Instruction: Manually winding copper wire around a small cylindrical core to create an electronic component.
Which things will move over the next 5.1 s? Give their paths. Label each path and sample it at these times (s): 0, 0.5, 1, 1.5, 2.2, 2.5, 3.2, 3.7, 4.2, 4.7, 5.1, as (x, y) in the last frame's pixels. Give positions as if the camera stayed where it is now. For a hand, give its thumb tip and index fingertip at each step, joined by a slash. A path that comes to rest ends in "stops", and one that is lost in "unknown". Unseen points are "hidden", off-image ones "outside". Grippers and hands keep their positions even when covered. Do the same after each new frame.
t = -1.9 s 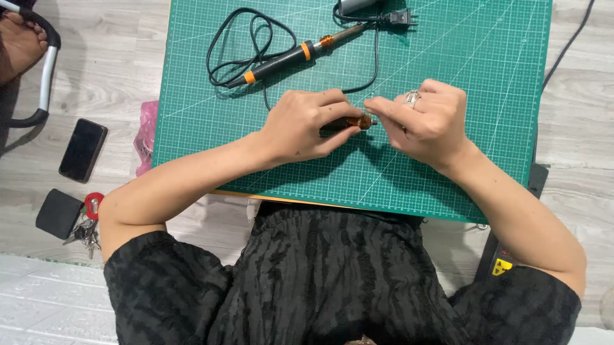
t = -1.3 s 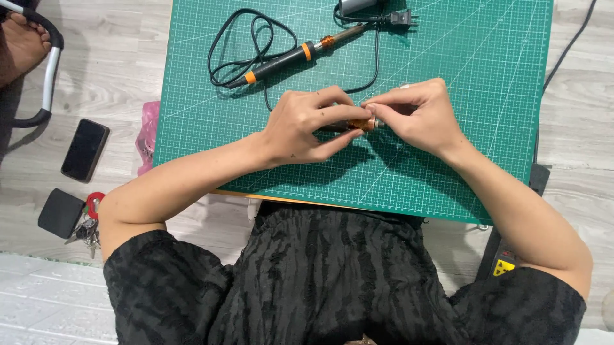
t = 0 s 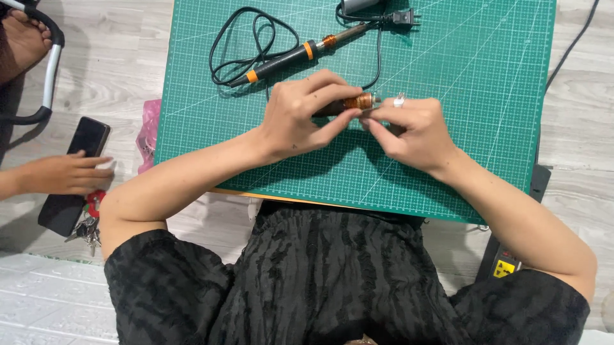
small cylindrical core wound with copper wire: (353, 103) (358, 123) (354, 97) (357, 122) (356, 123) (356, 119) (359, 115) (357, 92) (358, 105) (358, 105) (356, 110)
left hand: (356, 106)/(362, 94) (361, 125)/(361, 115) (353, 100)/(357, 90) (359, 126)/(362, 115) (356, 126)/(357, 116) (361, 125)/(366, 111) (359, 121)/(366, 109) (360, 98)/(371, 80) (362, 111)/(363, 94) (363, 109)/(364, 94) (365, 116)/(366, 98)
right hand: (371, 116)/(365, 127) (380, 97)/(380, 105) (368, 112)/(367, 120) (374, 99)/(377, 108) (377, 103)/(382, 109) (371, 113)/(369, 116) (382, 93)/(385, 99) (378, 106)/(376, 110) (383, 95)/(385, 99) (378, 102)/(385, 109) (374, 98)/(382, 102)

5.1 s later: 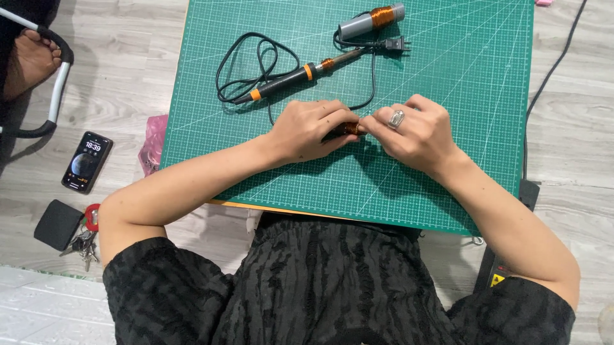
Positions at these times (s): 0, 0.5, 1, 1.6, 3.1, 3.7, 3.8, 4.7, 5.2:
small cylindrical core wound with copper wire: (348, 128) (353, 128) (346, 106) (353, 126) (352, 132) (353, 122) (350, 129) (352, 132) (347, 118)
left hand: (356, 134)/(357, 118) (356, 134)/(359, 121) (352, 112)/(355, 96) (355, 128)/(364, 117) (354, 138)/(361, 124) (354, 123)/(359, 114) (356, 128)/(358, 120) (357, 135)/(357, 124) (353, 125)/(355, 98)
right hand: (364, 117)/(371, 121) (367, 108)/(369, 113) (364, 120)/(361, 128) (374, 112)/(365, 119) (370, 114)/(368, 120) (373, 125)/(367, 125) (381, 120)/(364, 117) (378, 117)/(370, 121) (365, 131)/(365, 139)

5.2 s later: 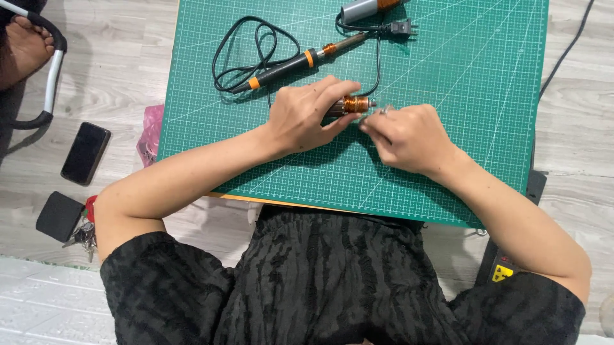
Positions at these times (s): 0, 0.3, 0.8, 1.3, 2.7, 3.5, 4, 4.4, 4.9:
small cylindrical core wound with copper wire: (351, 105) (355, 122) (353, 112) (353, 119) (358, 127) (355, 118) (361, 117) (356, 101) (361, 111)
left hand: (358, 113)/(360, 84) (362, 126)/(370, 103) (357, 122)/(359, 98) (357, 122)/(351, 115) (353, 125)/(354, 123) (355, 113)/(363, 107) (356, 120)/(362, 110) (354, 107)/(359, 91) (354, 110)/(360, 104)
right hand: (370, 119)/(370, 128) (376, 112)/(377, 119) (373, 113)/(373, 123) (376, 107)/(373, 115) (375, 105)/(375, 110) (373, 114)/(370, 116) (378, 96)/(373, 100) (366, 109)/(367, 116) (375, 113)/(369, 113)

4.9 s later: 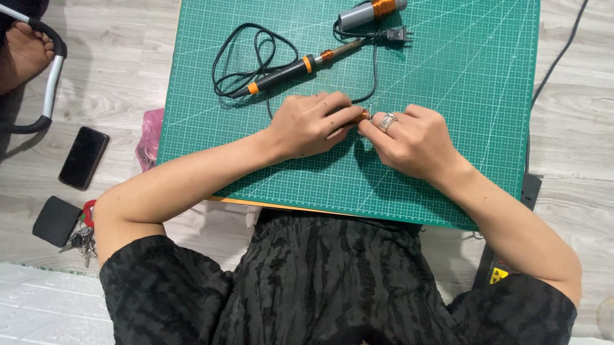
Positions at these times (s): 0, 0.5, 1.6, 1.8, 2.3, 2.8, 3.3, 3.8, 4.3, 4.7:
small cylindrical core wound with copper wire: (358, 118) (357, 129) (350, 107) (355, 117) (361, 134) (352, 115) (357, 125) (355, 119) (358, 133) (355, 114)
left hand: (351, 117)/(357, 111) (353, 128)/(358, 118) (349, 113)/(355, 99) (352, 118)/(357, 109) (355, 131)/(362, 125) (349, 117)/(354, 106) (351, 126)/(359, 116) (350, 118)/(356, 109) (353, 131)/(367, 121) (350, 118)/(359, 105)
right hand: (371, 119)/(366, 120) (373, 108)/(377, 112) (369, 123)/(358, 123) (377, 118)/(360, 117) (373, 110)/(366, 114) (364, 123)/(362, 127) (371, 116)/(367, 120) (374, 123)/(365, 125) (373, 113)/(362, 119) (370, 120)/(362, 125)

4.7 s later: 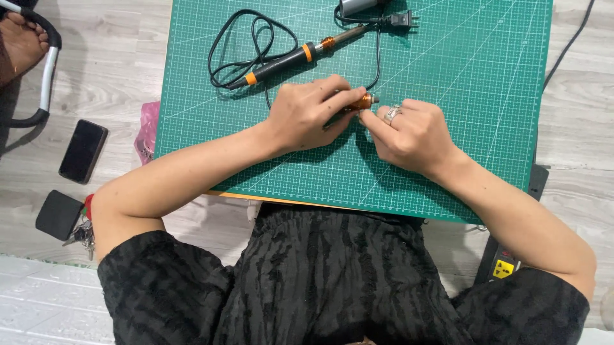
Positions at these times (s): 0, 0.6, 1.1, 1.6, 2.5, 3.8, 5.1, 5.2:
small cylindrical core wound with copper wire: (359, 103) (360, 115) (358, 115) (360, 114) (360, 120) (359, 113) stops
left hand: (354, 107)/(363, 93) (354, 115)/(366, 104) (353, 116)/(363, 102) (354, 116)/(370, 99) (352, 124)/(365, 105) (358, 124)/(363, 101) (358, 110)/(360, 98) (358, 114)/(360, 101)
right hand: (374, 110)/(366, 114) (379, 105)/(365, 113) (388, 96)/(376, 104) (380, 99)/(372, 109) (383, 96)/(383, 108) (379, 96)/(379, 105) (374, 107)/(374, 110) (373, 109)/(372, 113)

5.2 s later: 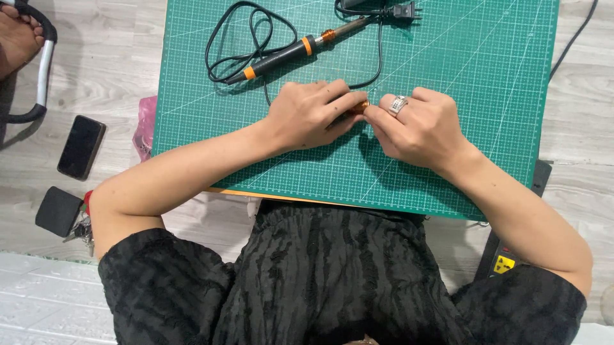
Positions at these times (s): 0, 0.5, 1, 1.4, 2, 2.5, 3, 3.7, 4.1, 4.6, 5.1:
small cylindrical core wound with copper wire: (357, 108) (358, 113) (343, 80) (358, 101) (353, 99) (357, 114) (358, 111) (355, 103) (353, 118) (358, 102) (353, 128)
left hand: (360, 111)/(362, 98) (360, 118)/(371, 101) (354, 85)/(355, 62) (362, 104)/(364, 90) (359, 105)/(367, 86) (361, 121)/(363, 102) (359, 113)/(375, 98) (362, 109)/(363, 91) (360, 126)/(371, 105) (361, 106)/(371, 88) (356, 137)/(361, 116)
right hand: (375, 106)/(374, 111) (374, 96)/(373, 108) (364, 113)/(366, 116) (376, 111)/(377, 115) (371, 110)/(373, 115) (384, 98)/(385, 103) (379, 95)/(370, 113) (378, 108)/(372, 118) (377, 94)/(375, 106) (376, 112)/(382, 124) (378, 101)/(382, 110)

